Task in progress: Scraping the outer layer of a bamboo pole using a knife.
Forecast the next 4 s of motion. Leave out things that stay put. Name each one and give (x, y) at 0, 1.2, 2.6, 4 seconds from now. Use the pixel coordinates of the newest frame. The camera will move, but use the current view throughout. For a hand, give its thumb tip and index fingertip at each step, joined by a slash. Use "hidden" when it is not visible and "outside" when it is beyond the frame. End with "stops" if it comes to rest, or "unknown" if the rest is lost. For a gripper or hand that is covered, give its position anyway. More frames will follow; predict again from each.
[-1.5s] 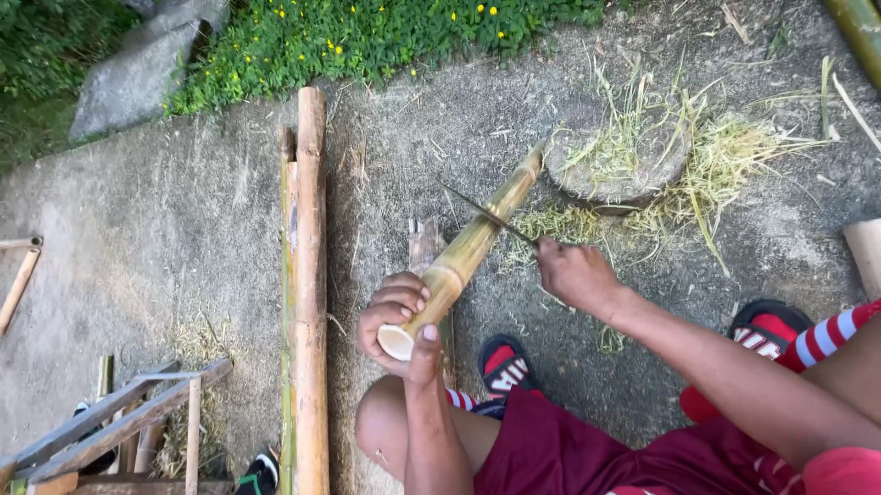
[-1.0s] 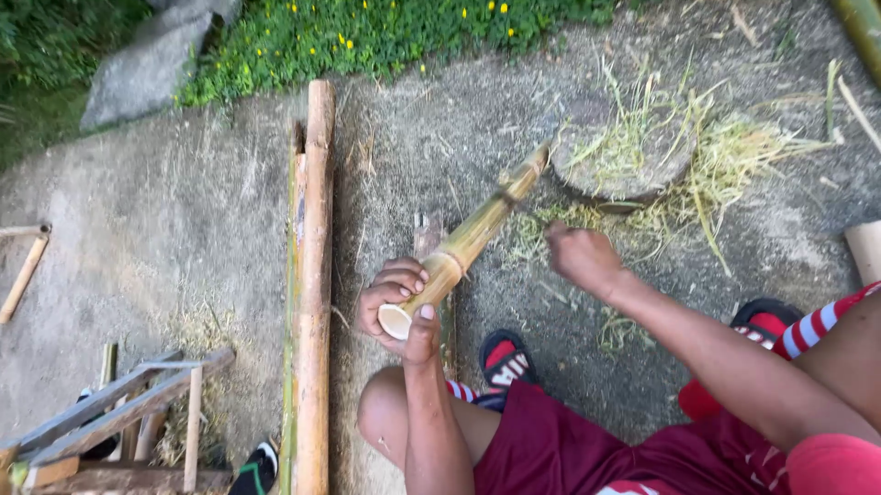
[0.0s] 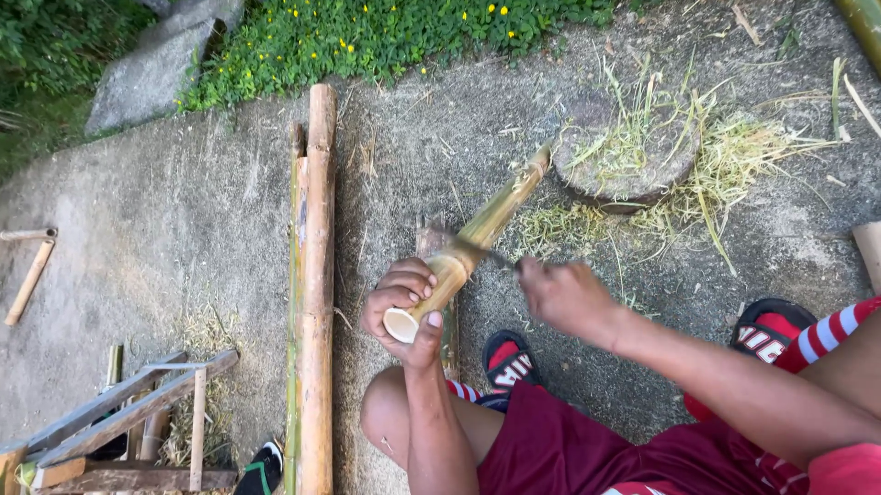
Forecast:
long dark knife: (476, 250) (525, 196) (485, 214) (550, 187)
right hand: (531, 270)/(530, 276) (578, 223)/(568, 226) (538, 245)/(534, 247) (606, 237)/(590, 232)

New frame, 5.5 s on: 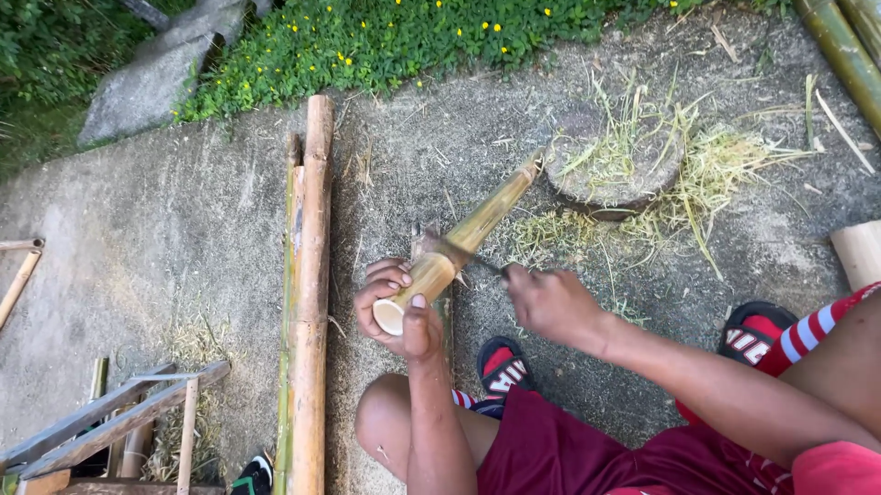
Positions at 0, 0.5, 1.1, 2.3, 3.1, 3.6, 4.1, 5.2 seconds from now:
short scraped bamboo pole: (458, 243) (452, 249) (462, 244) (452, 243) (449, 246) (448, 258) stops
long dark knife: (465, 254) (498, 216) (514, 207) (470, 236) (484, 218) (462, 261) (513, 214) (488, 234)
left hand: (418, 300)/(394, 290) (400, 295)/(382, 290) (427, 307)/(405, 299) (408, 297)/(386, 290) (399, 295)/(376, 292) (402, 310)/(378, 304) (406, 314)/(384, 309) (398, 313)/(375, 308)
right hand: (525, 280)/(517, 286) (554, 247)/(543, 249) (572, 250)/(551, 245) (533, 268)/(521, 270) (528, 256)/(525, 257) (504, 293)/(503, 295) (551, 248)/(553, 263) (539, 267)/(530, 274)

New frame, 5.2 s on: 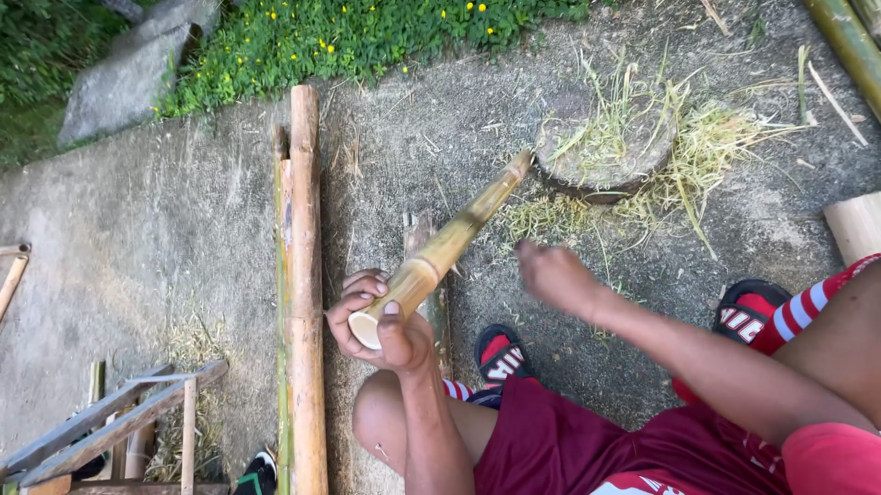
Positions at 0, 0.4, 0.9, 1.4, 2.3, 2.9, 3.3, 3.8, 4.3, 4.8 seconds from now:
long dark knife: (480, 226) (461, 242) (528, 195) (460, 242) (426, 264) (458, 246) (525, 198) (477, 231) (428, 260) (430, 261)
right hand: (532, 257)/(524, 264) (512, 266)/(509, 277) (568, 241)/(559, 246) (513, 270)/(513, 278) (504, 291)/(499, 293) (516, 274)/(508, 280) (580, 246)/(562, 239) (522, 281)/(519, 274) (501, 294)/(498, 291) (500, 286)/(495, 289)

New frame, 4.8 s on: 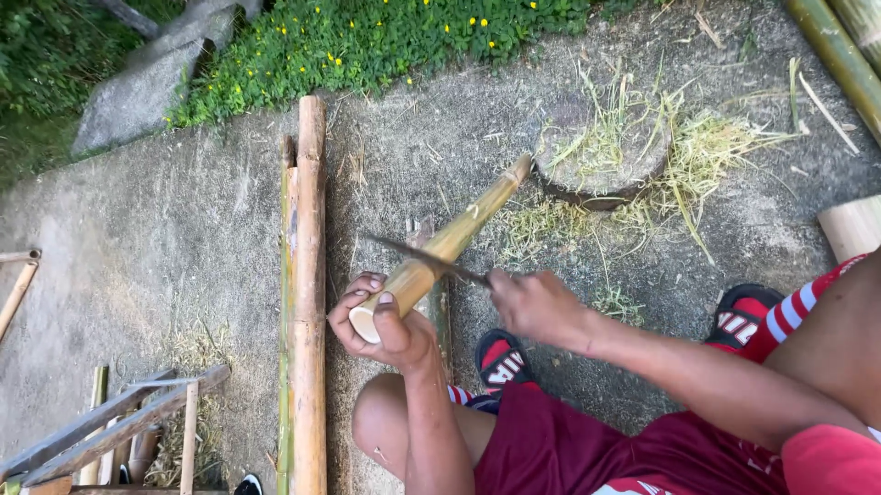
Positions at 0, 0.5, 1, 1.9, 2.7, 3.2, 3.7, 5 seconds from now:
long dark knife: (434, 261) (445, 240) (497, 219) (477, 234) (487, 215) (492, 215) (511, 209) (426, 261)
right hand: (502, 287)/(497, 290) (509, 282)/(505, 278) (543, 262)/(534, 261) (529, 264)/(521, 270) (538, 256)/(526, 261) (545, 252)/(528, 256) (552, 256)/(545, 251) (504, 291)/(495, 293)

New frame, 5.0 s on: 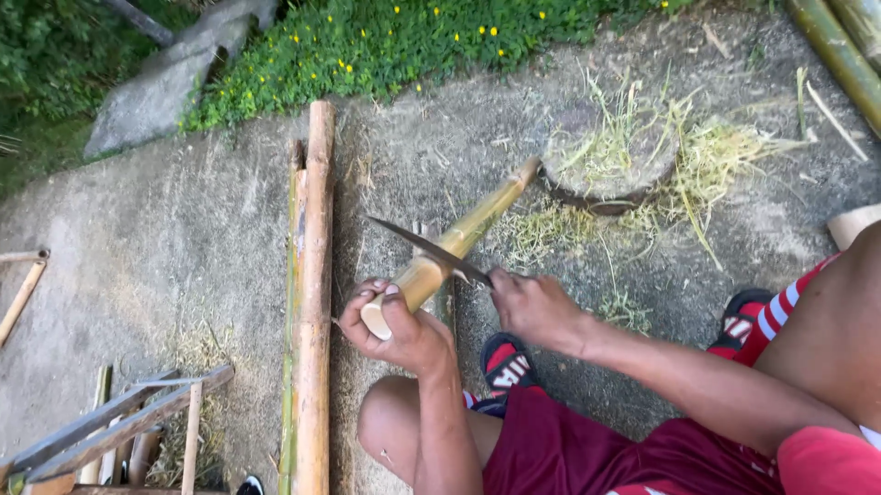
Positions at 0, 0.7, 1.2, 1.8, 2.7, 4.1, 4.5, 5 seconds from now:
long dark knife: (436, 252) (486, 223) (481, 222) (462, 222) (452, 244) (501, 212) (516, 199) (551, 197)
left hand: (391, 290)/(366, 293) (387, 285)/(364, 289) (388, 285)/(364, 287) (378, 278)/(352, 270) (394, 282)/(377, 284) (387, 282)/(371, 287) stops
right hand: (513, 284)/(503, 286) (539, 259)/(526, 261) (536, 257)/(525, 253) (502, 266)/(499, 272) (497, 272)/(509, 299) (526, 238)/(528, 264) (544, 227)/(549, 249) (570, 230)/(571, 258)

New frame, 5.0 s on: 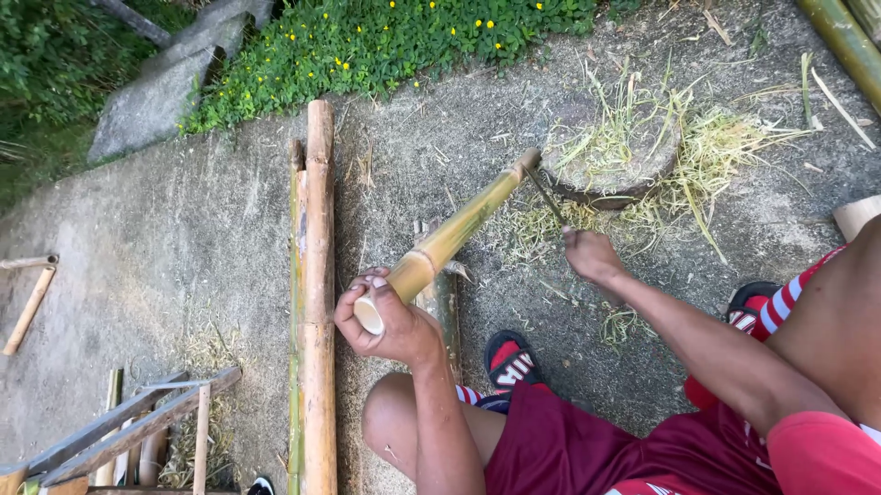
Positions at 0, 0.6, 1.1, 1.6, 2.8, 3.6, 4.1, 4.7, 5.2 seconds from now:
long dark knife: (545, 197) (450, 247) (476, 218) (508, 209) (520, 208) (487, 235) (515, 206) (491, 218) (517, 211)
left hand: (379, 286)/(363, 291) (379, 291)/(362, 295) (377, 289)/(361, 294) (384, 286)/(368, 290) (367, 279)/(351, 287) (361, 302)/(344, 304) (357, 300)/(344, 302) (357, 300)/(339, 299) (356, 313)/(340, 311)
right hand: (565, 229)/(568, 257) (497, 273)/(507, 290) (504, 251)/(515, 278) (533, 233)/(544, 266) (545, 236)/(543, 246) (526, 257)/(527, 267) (542, 239)/(545, 248) (532, 250)/(537, 260) (542, 248)/(549, 260)

